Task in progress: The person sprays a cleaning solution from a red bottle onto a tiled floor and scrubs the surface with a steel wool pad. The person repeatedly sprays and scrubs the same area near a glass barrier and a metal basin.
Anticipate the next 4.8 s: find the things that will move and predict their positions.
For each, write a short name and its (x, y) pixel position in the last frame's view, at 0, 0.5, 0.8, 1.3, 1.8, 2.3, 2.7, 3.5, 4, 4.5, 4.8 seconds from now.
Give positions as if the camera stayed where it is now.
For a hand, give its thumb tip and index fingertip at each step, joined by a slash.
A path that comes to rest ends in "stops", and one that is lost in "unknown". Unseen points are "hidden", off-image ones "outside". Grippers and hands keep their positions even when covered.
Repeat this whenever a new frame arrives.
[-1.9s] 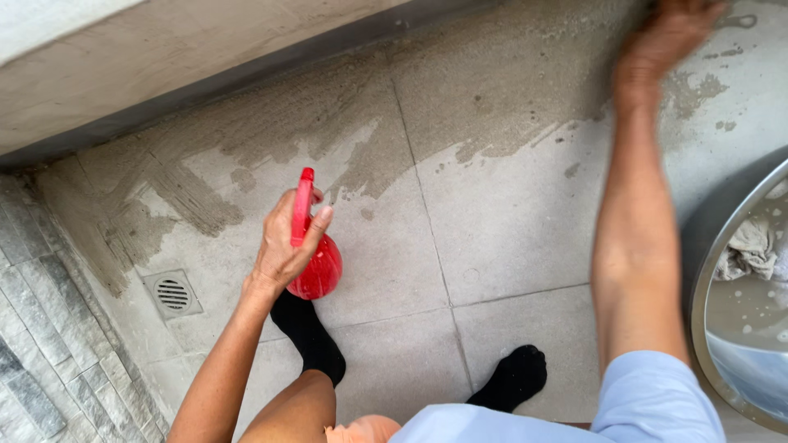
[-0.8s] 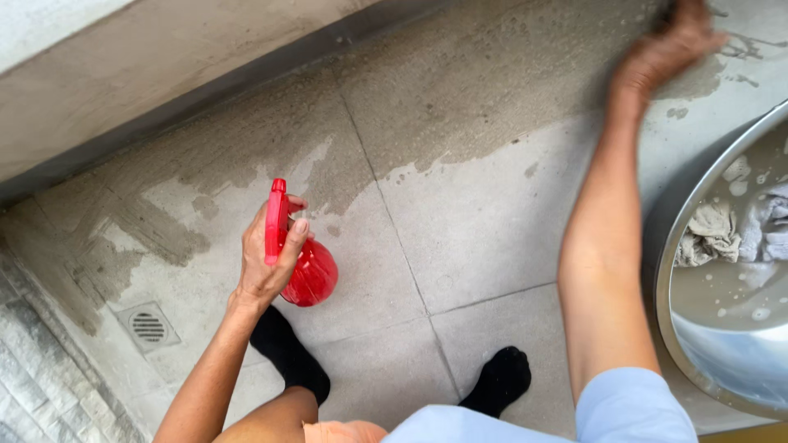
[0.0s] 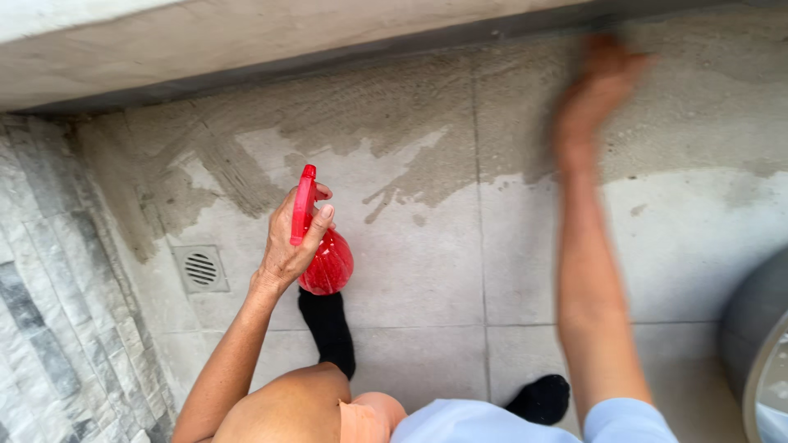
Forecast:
red spray bottle: (320, 246) (275, 238) (253, 232) (251, 231) (275, 222) (310, 228) (309, 228) (320, 226) (323, 229) (328, 238) (345, 257)
steel wool pad: (600, 32) (571, 51) (377, 81) (526, 50) (448, 89) (475, 134) (475, 185) (468, 161) (485, 206) (393, 177) (674, 167)
left hand: (331, 206)/(328, 194) (290, 195)/(293, 190) (268, 191)/(276, 185) (269, 185)/(276, 183) (294, 180)/(297, 175) (348, 195)/(342, 185) (346, 194)/(342, 185) (359, 196)/(347, 190) (364, 202)/(354, 195) (377, 222)/(363, 202) (401, 240)/(382, 225)
right hand: (613, 73)/(586, 72) (577, 83)/(556, 61) (374, 101)/(369, 108) (530, 56)/(515, 41) (451, 107)/(439, 97) (482, 143)/(466, 128) (471, 185)/(471, 177) (458, 163)/(458, 158) (482, 209)/(475, 202) (392, 195)/(384, 188) (659, 177)/(653, 163)

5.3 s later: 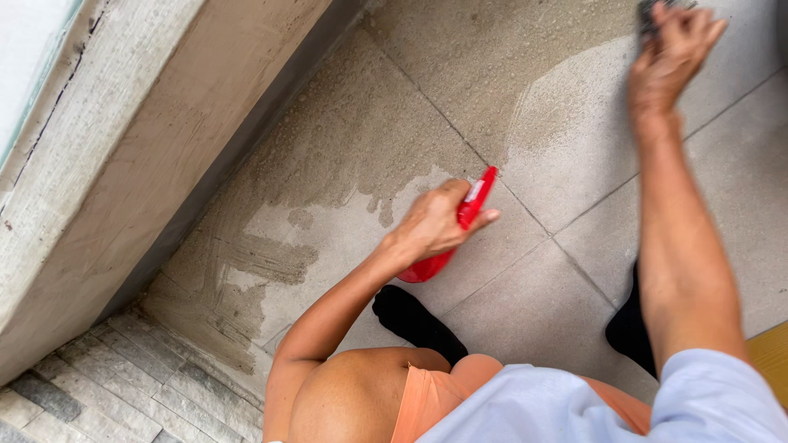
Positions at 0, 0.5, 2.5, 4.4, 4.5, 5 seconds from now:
red spray bottle: (441, 244) (354, 237) (259, 255) (486, 4) (491, 31) (474, 75)
steel wool pad: (655, 15) (676, 28) hidden outside outside outside
left hand: (498, 214)/(464, 209) (381, 193)/(362, 191) (246, 212)/(245, 200) outside outside (475, 18)/(452, 17)
right hand: (658, 33)/(645, 25) (674, 32)/(677, 48) outside outside outside outside

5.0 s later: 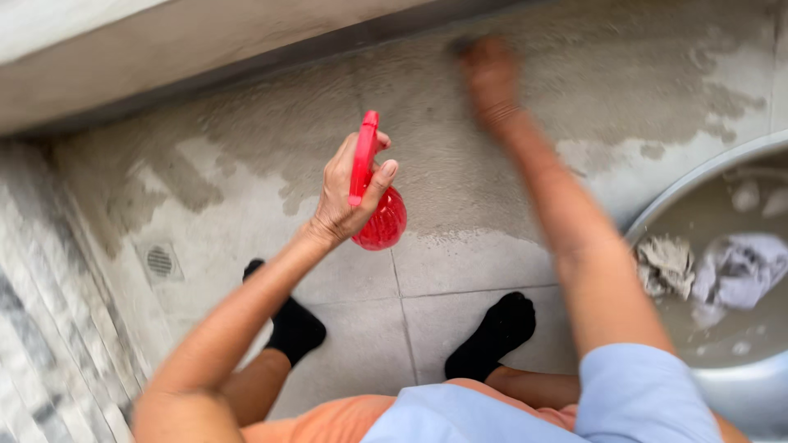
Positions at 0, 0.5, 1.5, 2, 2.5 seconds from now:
red spray bottle: (376, 202) (377, 250) (378, 303) (376, 305) (329, 278)
steel wool pad: (465, 48) (534, 34) (356, 99) (398, 246) hidden
right hand: (471, 75)/(464, 63) (543, 48)/(536, 44) (364, 101)/(364, 102) (425, 231)/(411, 248) unknown

